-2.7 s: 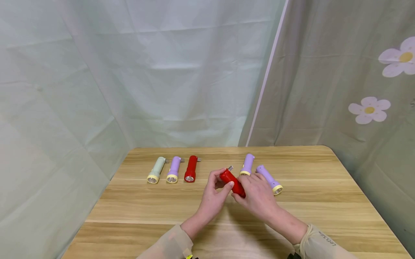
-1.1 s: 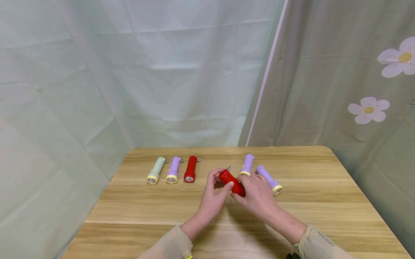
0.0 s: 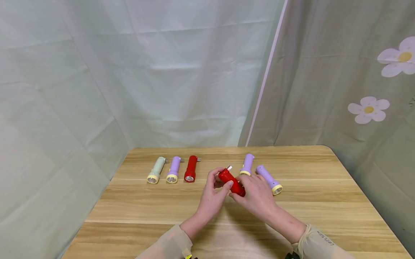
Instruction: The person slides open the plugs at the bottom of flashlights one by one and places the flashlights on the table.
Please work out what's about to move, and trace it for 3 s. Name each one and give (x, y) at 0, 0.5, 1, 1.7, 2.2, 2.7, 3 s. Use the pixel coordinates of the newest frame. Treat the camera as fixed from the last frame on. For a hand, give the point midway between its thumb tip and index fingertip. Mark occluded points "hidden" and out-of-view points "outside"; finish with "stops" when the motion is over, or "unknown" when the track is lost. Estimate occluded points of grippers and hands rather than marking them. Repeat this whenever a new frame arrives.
red flashlight: (233, 183) (233, 182) (233, 182) (232, 181) (230, 181) (223, 181) (218, 178)
left hand: (221, 177) (220, 175) (221, 177) (223, 178) (220, 175) (215, 174) (211, 172)
right hand: (227, 189) (227, 188) (227, 187) (226, 186) (227, 184) (232, 187) (239, 188)

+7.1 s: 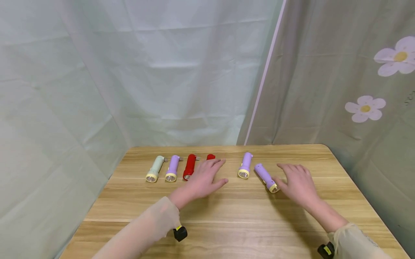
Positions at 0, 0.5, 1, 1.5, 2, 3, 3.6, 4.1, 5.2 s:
purple flashlight with yellow rim: (267, 178) (267, 178) (265, 176) (265, 175) (265, 176) (267, 173) (265, 173) (262, 177) (242, 180)
left hand: (220, 171) (227, 192) (234, 208) (234, 210) (233, 209) (232, 206) (229, 199) (224, 188) (224, 172)
right hand: (269, 172) (264, 167) (258, 171) (256, 178) (259, 180) (262, 177) (258, 173) (254, 179) (232, 185)

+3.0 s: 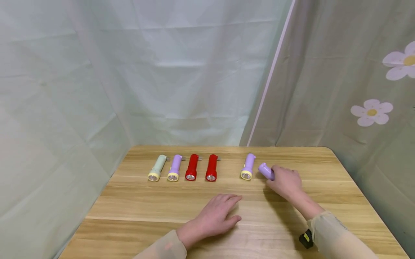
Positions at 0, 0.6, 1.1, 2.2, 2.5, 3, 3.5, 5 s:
purple flashlight with yellow rim: (270, 175) (269, 176) (265, 179) (245, 181) (242, 180) (241, 180) (240, 180) (238, 182)
left hand: (235, 207) (232, 201) (227, 189) (227, 174) (225, 172) (227, 173) (227, 174) (224, 176)
right hand: (265, 179) (261, 175) (256, 181) (235, 186) (232, 185) (231, 185) stops

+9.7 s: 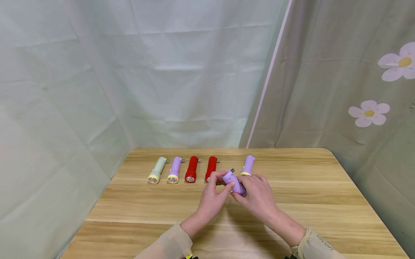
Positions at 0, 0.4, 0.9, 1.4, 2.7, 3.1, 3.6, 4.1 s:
purple flashlight with yellow rim: (236, 185) (236, 185) (236, 185) (236, 185) (235, 185) (235, 185) (237, 185) (241, 177)
right hand: (227, 188) (227, 188) (227, 188) (227, 189) (225, 189) (225, 190) (228, 188) (233, 180)

